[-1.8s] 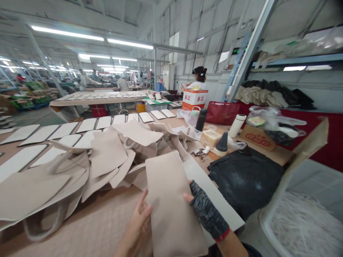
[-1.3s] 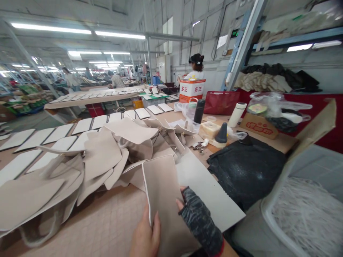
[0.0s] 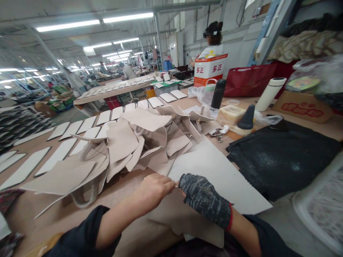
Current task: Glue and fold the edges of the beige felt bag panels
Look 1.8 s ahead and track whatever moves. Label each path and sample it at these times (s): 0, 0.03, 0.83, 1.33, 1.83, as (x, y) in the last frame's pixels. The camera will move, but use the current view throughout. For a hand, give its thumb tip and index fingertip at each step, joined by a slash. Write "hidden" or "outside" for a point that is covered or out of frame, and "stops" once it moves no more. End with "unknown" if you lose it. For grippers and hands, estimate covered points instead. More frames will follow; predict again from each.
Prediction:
beige felt bag panel: (174, 213) (173, 213) (183, 218) (183, 213) (183, 214)
left hand: (171, 188)/(172, 191) (171, 188)/(173, 191) (180, 194)/(185, 194) (180, 189)/(180, 192) (192, 196)/(195, 195)
right hand: (183, 184)/(183, 185) (183, 184)/(183, 185) (196, 198)/(194, 195) (210, 194)/(207, 187) (208, 192)/(204, 192)

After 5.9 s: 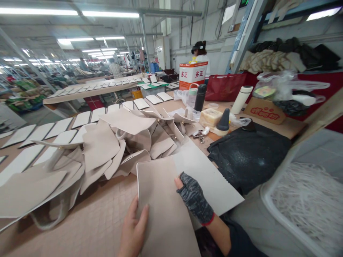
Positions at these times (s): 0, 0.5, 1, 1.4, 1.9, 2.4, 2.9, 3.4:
left hand: (148, 204)/(145, 195) (151, 203)/(146, 193) (149, 198)/(141, 187) (150, 196)/(144, 185) (152, 195)/(146, 184) (150, 195)/(144, 183) (153, 198)/(146, 184) (153, 197)/(147, 184)
right hand: (177, 178)/(178, 186) (178, 169)/(182, 180) (175, 188)/(177, 196) (174, 199)/(175, 197) (178, 197)/(178, 208) (175, 191)/(177, 195) (182, 180)/(184, 190) (183, 169)/(187, 182)

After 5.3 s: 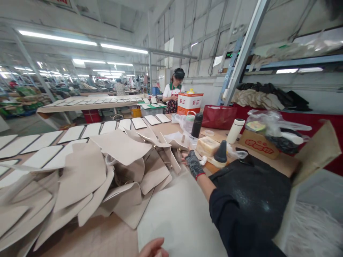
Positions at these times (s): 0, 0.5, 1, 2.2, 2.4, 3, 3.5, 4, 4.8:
beige felt bag panel: hidden hidden (159, 248) outside outside outside outside outside outside

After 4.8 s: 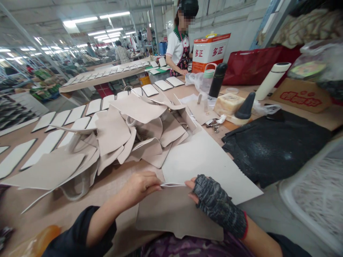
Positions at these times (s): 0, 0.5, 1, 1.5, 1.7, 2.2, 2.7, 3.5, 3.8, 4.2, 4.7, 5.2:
beige felt bag panel: (176, 212) (178, 216) (180, 218) (184, 192) (182, 190) (180, 191) (181, 192) (183, 194) (185, 190) (183, 192) (197, 199) (196, 204)
left hand: (163, 189)/(162, 187) (169, 193)/(168, 196) (176, 198)/(176, 198) (190, 180)/(186, 183) (192, 179)/(187, 186) (192, 177)/(186, 184) (192, 180)/(185, 185) (180, 180)/(180, 189) (186, 179)/(186, 187) (186, 178)/(186, 186) (173, 168)/(180, 160) (175, 177)/(179, 174)

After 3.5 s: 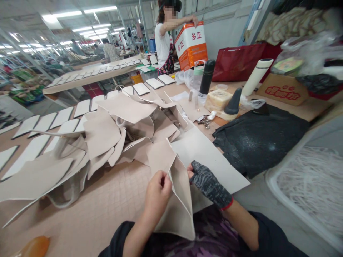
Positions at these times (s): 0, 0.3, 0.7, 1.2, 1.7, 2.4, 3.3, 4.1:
beige felt bag panel: (174, 191) (176, 187) (174, 190) (187, 196) (187, 200) (185, 199) (183, 195) (184, 194)
left hand: (170, 178)/(170, 187) (177, 177)/(177, 184) (176, 176)/(177, 184) (163, 167)/(170, 159) (165, 176)/(170, 173) (176, 178)/(181, 176) (177, 174)/(177, 176) (192, 173)/(193, 174)
right hand: (187, 171)/(187, 174) (186, 171)/(184, 170) (180, 185)/(180, 177) (193, 178)/(188, 181) (192, 177)/(192, 178) (192, 177)/(187, 181) unknown

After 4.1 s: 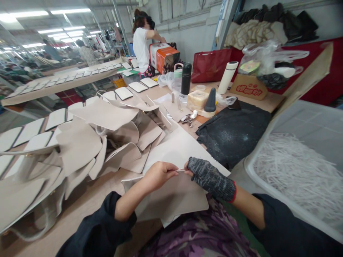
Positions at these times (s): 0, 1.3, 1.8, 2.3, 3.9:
beige felt bag panel: (171, 196) (168, 198) (167, 204) (167, 206) (163, 205)
left hand: (178, 174)/(179, 175) (167, 176)/(167, 176) (160, 180)/(161, 179) (154, 182)/(156, 181) (144, 167)/(148, 174)

